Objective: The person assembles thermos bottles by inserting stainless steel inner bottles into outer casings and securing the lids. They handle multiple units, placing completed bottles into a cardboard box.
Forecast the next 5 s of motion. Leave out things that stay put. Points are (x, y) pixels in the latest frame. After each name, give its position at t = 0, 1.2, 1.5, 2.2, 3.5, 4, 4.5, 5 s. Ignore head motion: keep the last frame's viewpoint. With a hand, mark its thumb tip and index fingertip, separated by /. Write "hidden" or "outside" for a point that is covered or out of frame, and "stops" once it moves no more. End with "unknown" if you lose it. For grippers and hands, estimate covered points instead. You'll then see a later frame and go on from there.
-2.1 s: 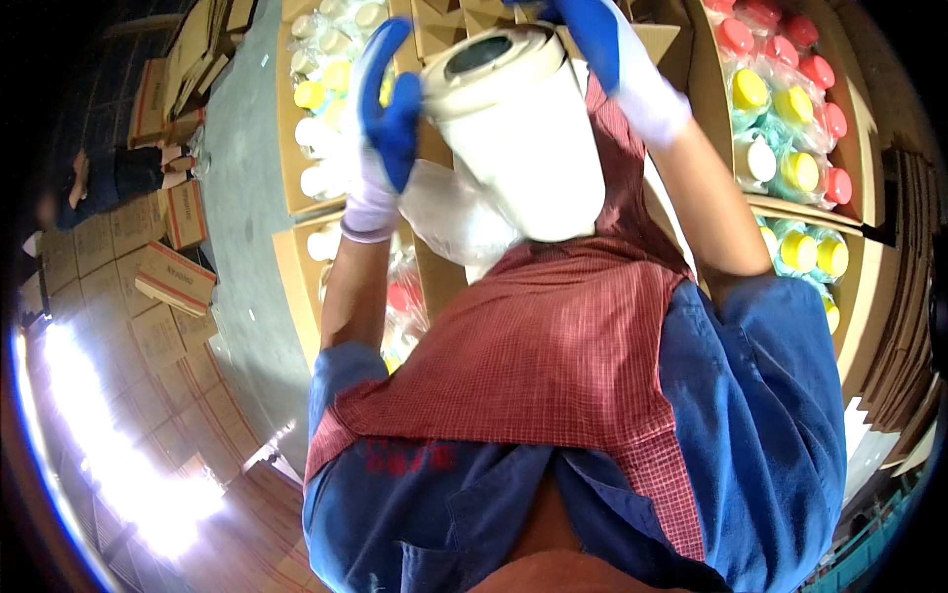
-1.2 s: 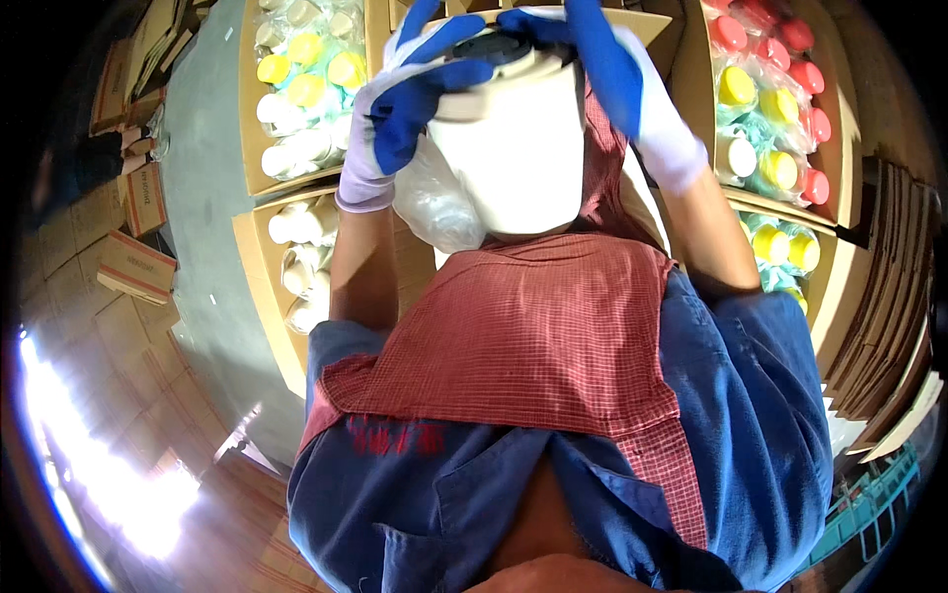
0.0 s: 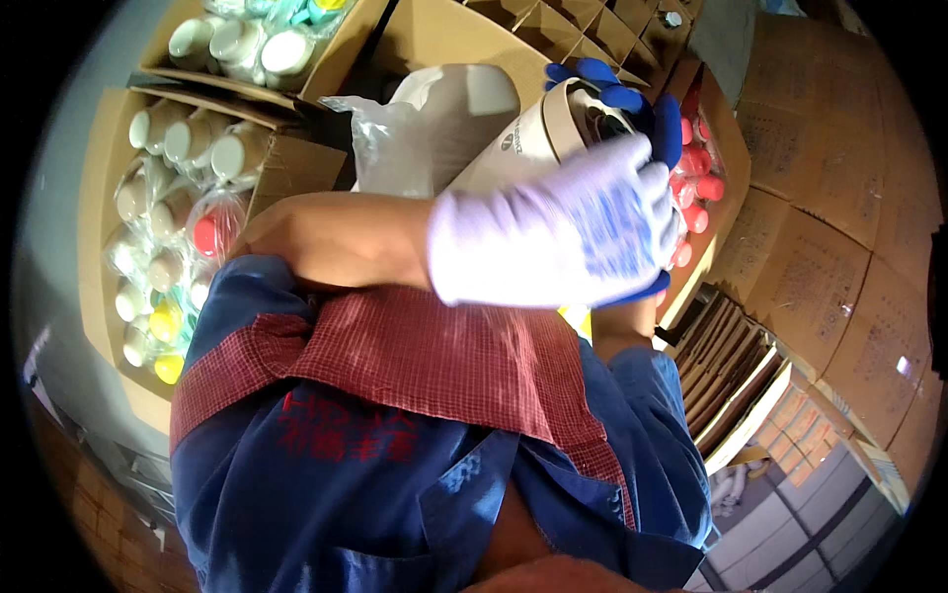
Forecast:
cream thermos bottle: (526, 156) (541, 165) (558, 136) (595, 143) (600, 103) (572, 195) (549, 266) (520, 259)
two-pronged metal wrench: hidden hidden hidden hidden (667, 115) (653, 177) (615, 221) (614, 246)
left hand: (618, 240)/(635, 201) (642, 264)/(659, 222) (621, 257)/(655, 237) (589, 219)/(614, 171) (586, 116)/(597, 95) (538, 160)/(565, 85) (531, 253)/(578, 151) (533, 169)/(571, 141)
right hand: (689, 111)/(601, 72) (593, 87)/(549, 89) (617, 100)/(584, 83) (688, 99)/(672, 77) (684, 119)/(681, 104) (661, 199)/(645, 153) (644, 257)/(614, 259) (635, 279)/(605, 284)

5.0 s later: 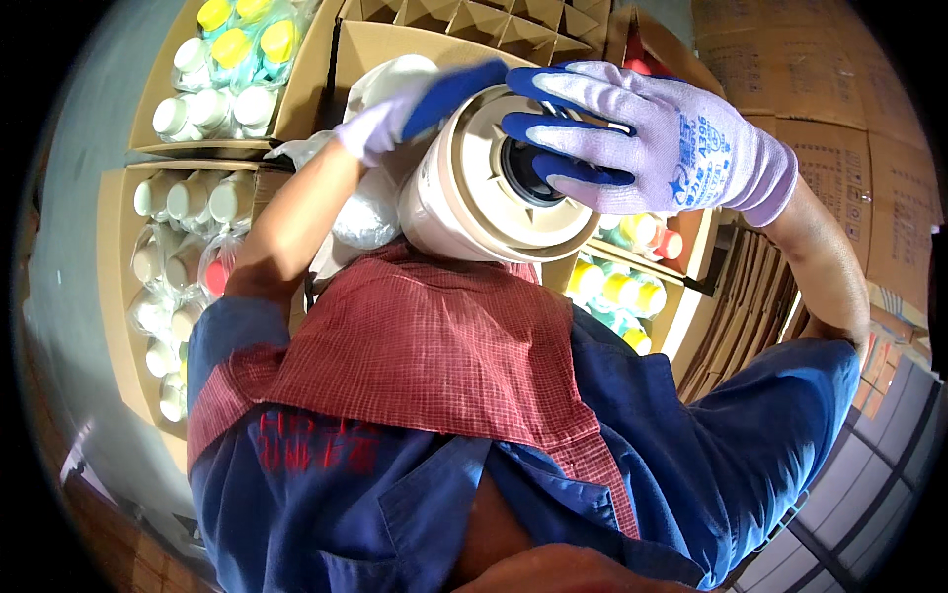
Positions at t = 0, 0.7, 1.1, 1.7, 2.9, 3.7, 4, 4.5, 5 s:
cream thermos bottle: (486, 185) (500, 173) (490, 177) (494, 185) (512, 203) (504, 205) (497, 207) (494, 226) (492, 227)
two-pronged metal wrench: (560, 130) (599, 149) (593, 153) (601, 176) (614, 168) (594, 198) (601, 174) (628, 181) (620, 194)
left hand: (477, 108)/(509, 80) (525, 110)/(541, 105) (525, 110)/(542, 106) (526, 127)/(547, 134) (550, 132)/(572, 136) (526, 138)/(553, 133) (524, 141)/(551, 133) (533, 156)/(561, 145) (554, 150)/(568, 148)
right hand: (601, 164)/(561, 163) (607, 150)/(609, 125) (598, 155)/(601, 126) (626, 185)/(597, 159) (599, 174)/(609, 162) (626, 203)/(598, 184) (604, 214)/(575, 193) (606, 245)/(596, 220) (602, 254)/(598, 225)

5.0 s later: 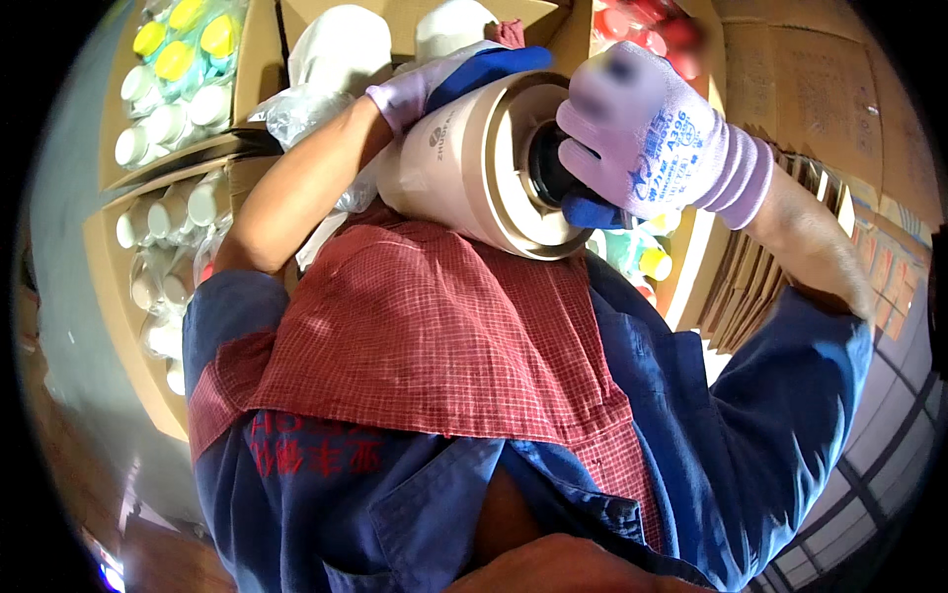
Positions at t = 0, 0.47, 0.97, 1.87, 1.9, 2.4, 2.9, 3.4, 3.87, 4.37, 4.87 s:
cream thermos bottle: (477, 163) (499, 137) (485, 140) (496, 138) (497, 138) (485, 126) (473, 136) (472, 123) (440, 107) (456, 85) (421, 45)
two-pronged metal wrench: (607, 101) (603, 114) (620, 161) (605, 110) (606, 111) (622, 151) (586, 150) outside outside hidden hidden
clear plastic bag: (314, 130) (314, 130) (314, 130) (314, 130) (314, 130) (314, 130) (314, 130) (314, 130) (302, 95) outside outside
left hand: (525, 68)/(543, 64) (511, 35)/(512, 63) (482, 35)/(517, 35) (516, 43)/(507, 73) (519, 44)/(508, 74) (473, 54)/(494, 41) (483, 42)/(505, 52) (419, 23)/(423, 3) (264, 75)/(266, 64) unknown
right hand: (598, 172)/(587, 139) (592, 72)/(600, 117) (617, 158)/(606, 117) (584, 77)/(598, 124) (587, 73)/(600, 126) (630, 129)/(602, 100) (587, 132)/(553, 97) outside outside outside unknown

